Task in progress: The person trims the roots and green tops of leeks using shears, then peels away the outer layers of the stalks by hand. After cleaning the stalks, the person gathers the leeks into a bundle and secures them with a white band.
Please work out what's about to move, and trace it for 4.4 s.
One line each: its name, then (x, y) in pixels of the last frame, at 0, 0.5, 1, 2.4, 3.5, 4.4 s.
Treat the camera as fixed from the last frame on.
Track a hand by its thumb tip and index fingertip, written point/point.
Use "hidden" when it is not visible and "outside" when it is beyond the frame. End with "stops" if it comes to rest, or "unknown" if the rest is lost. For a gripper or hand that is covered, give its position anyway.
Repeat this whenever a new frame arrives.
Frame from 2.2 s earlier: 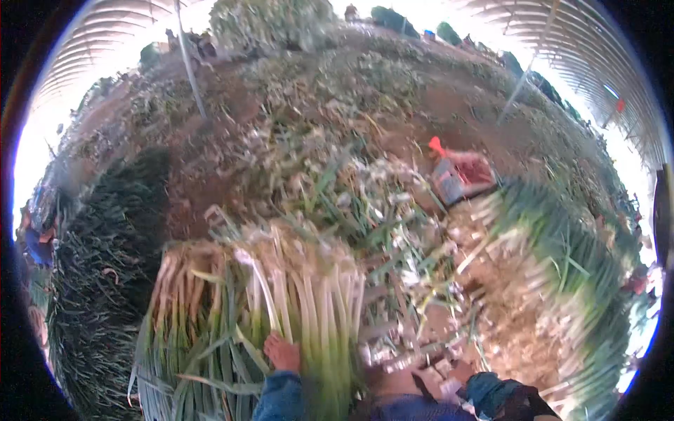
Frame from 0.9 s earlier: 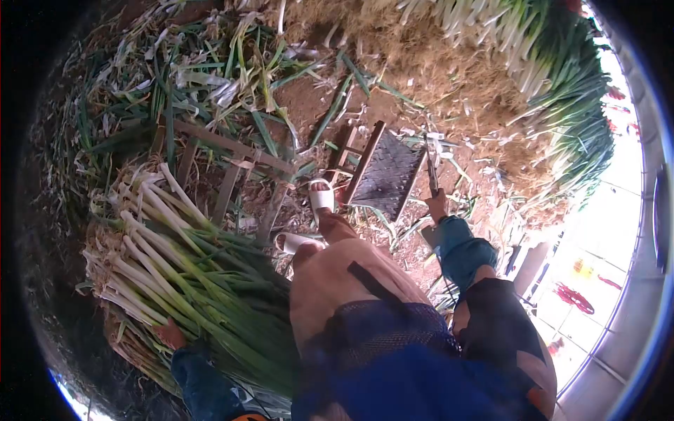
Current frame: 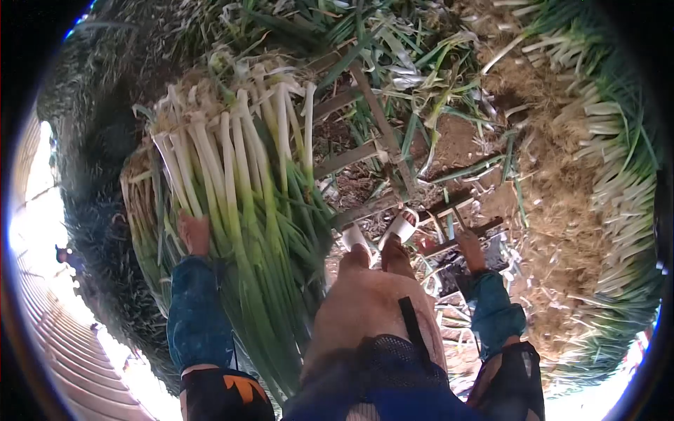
bunch of white-stalked leeks: (251, 205) (251, 205) (251, 205) (246, 192) (257, 202) (252, 196)
left hand: (203, 217)/(180, 209) (205, 218)/(179, 210) (201, 212)/(180, 212) (204, 199)/(182, 208) (209, 202)/(189, 211) (207, 205)/(187, 213)
right hand: (462, 233)/(458, 236) (292, 124)/(292, 157) (185, 201)/(181, 190) (157, 149)/(149, 135) (182, 212)/(175, 207) (181, 214)/(181, 208)

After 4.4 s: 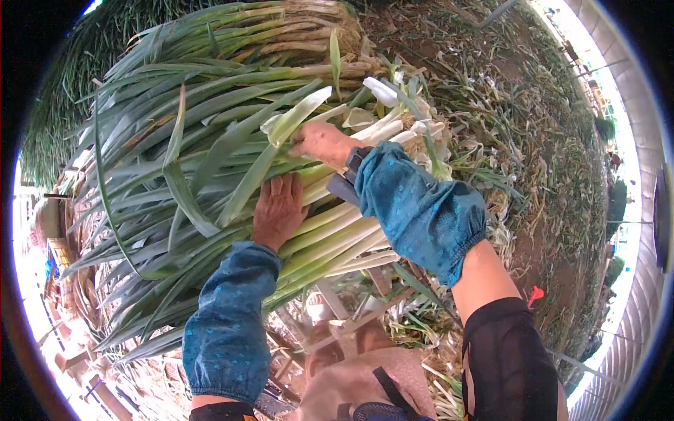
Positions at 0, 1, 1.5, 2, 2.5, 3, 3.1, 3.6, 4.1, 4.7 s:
bunch of white-stalked leeks: (300, 232) (313, 228) (311, 238) (307, 246) (313, 239) (315, 246) (314, 246) (315, 258) (316, 248) (319, 251)
left hand: (305, 208)/(295, 175) (344, 190)/(321, 164) (339, 212)/(324, 187) (343, 220)/(322, 195) (344, 219)/(319, 193) (341, 221)/(319, 201) (338, 222)/(315, 201) (346, 233)/(327, 206) (345, 228)/(324, 193) (344, 230)/(318, 199)
right hand: (290, 157)/(296, 145) (441, 106)/(457, 111) (432, 136)/(434, 132) (358, 140)/(347, 90) (337, 157)/(314, 116) (352, 164)/(344, 128) (352, 153)/(344, 134) (460, 146)/(459, 142) (394, 93)/(409, 71) (536, 115)/(534, 102)

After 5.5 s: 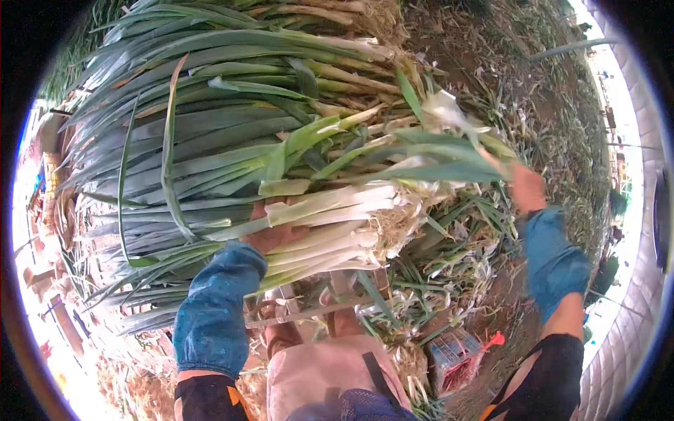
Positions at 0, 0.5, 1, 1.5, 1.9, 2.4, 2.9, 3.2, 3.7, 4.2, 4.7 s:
bunch of white-stalked leeks: (279, 240) (272, 239) (271, 239) (281, 239) (279, 244) (284, 248) (292, 244) (292, 246) (294, 248) (299, 251) (298, 255)
left hand: (304, 229)/(294, 190) (304, 230)/(294, 191) (305, 229)/(294, 191) (307, 230)/(294, 192) (306, 235)/(294, 197) (309, 242)/(293, 205) (310, 243)/(294, 213) (311, 243)/(290, 211) (310, 247)/(295, 216) (315, 252)/(298, 222) (314, 255)/(298, 225)
right hand: (513, 176)/(513, 168) (346, 163)/(325, 126) (503, 121)/(508, 122) (336, 196)/(336, 186) (425, 185)/(429, 150) (360, 196)/(352, 183) (414, 166)/(431, 145) (516, 202)/(517, 195) (405, 162)/(415, 149) (525, 224)/(536, 214) (503, 198)/(505, 192)

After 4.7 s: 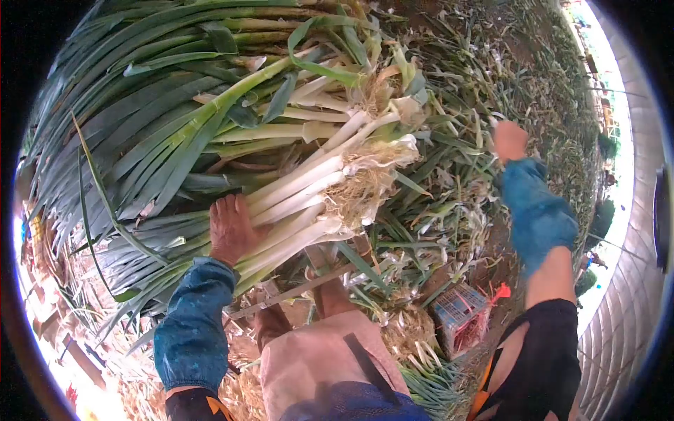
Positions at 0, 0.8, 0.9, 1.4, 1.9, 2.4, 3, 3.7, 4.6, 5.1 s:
bunch of white-stalked leeks: (247, 232) (269, 231) (274, 235) (271, 236) (269, 237) (271, 241) (267, 247) (254, 256) (259, 264) (264, 267)
left hand: (266, 229)/(240, 197) (290, 240)/(272, 195) (296, 242)/(277, 201) (290, 245)/(276, 206) (292, 245)/(278, 208) (294, 248)/(281, 215) (291, 252)/(280, 218) (281, 248)/(276, 224) (283, 257)/(282, 235) (287, 260)/(286, 240)
right hand: (484, 130)/(487, 123) (380, 120)/(390, 120) (389, 135)/(399, 131) (455, 139)/(459, 136) (380, 121)/(391, 118) (437, 133)/(452, 133) (432, 154)/(434, 122) (270, 191)/(267, 157) (271, 226)/(259, 203) (330, 185)/(324, 175)

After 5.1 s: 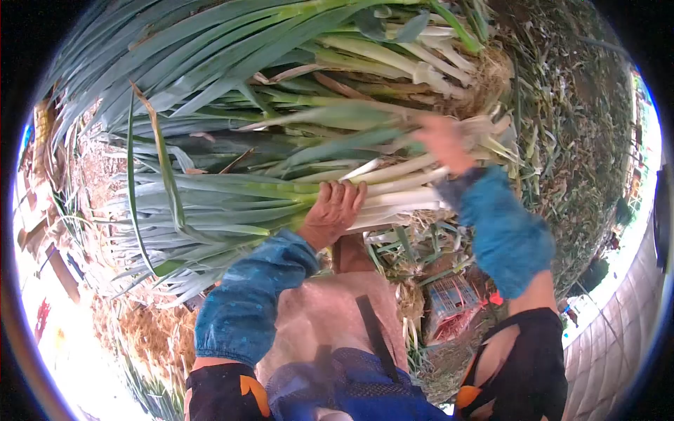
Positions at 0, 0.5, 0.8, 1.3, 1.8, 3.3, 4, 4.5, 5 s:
bunch of white-stalked leeks: (321, 205) (341, 202) (346, 204) (339, 206) (329, 212) (316, 208) (333, 212) (333, 222) (337, 223)
left hand: (350, 203)/(359, 181) (350, 215)/(365, 180) (355, 212)/(368, 184) (351, 221)/(366, 187) (352, 215)/(358, 196) (357, 226)/(358, 210) (360, 230)/(370, 206) (363, 242)/(358, 218) (343, 242)/(345, 230)
right hand: (421, 139)/(417, 126) (489, 142)/(503, 138) (548, 172)/(553, 173) (457, 139)/(457, 137) (349, 168)/(345, 149) (329, 159)/(326, 148) (558, 189)/(566, 188) (421, 196)/(424, 181) (440, 208)/(440, 200)

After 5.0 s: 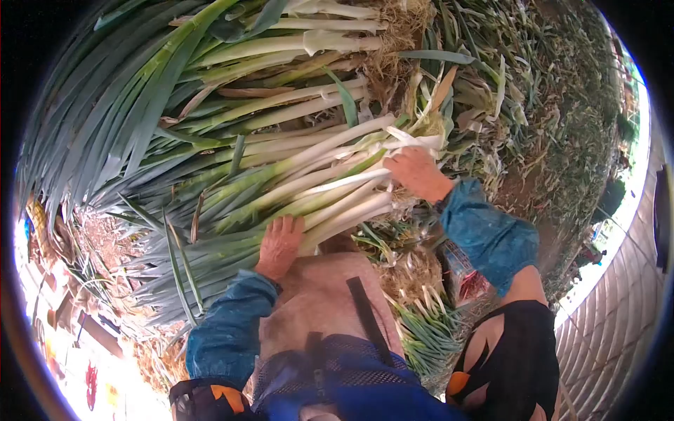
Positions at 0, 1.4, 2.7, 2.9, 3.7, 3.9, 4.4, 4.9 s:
bunch of white-stalked leeks: (290, 219) (300, 204) (297, 202) (296, 195) (272, 197) (268, 194) stops
left hand: (301, 235)/(299, 223) (275, 156)/(263, 145) (251, 214)/(236, 198) (291, 186)/(283, 168) (273, 166)/(254, 149) (271, 168)/(256, 151) (243, 153)/(239, 142) (258, 165)/(258, 154)
right hand: (395, 172)/(392, 164) (407, 170)/(405, 165) (416, 142)/(410, 137) (463, 133)/(461, 138) (429, 123)/(432, 122) (478, 113)/(482, 105) (384, 110)/(384, 110) (509, 151)/(513, 154)

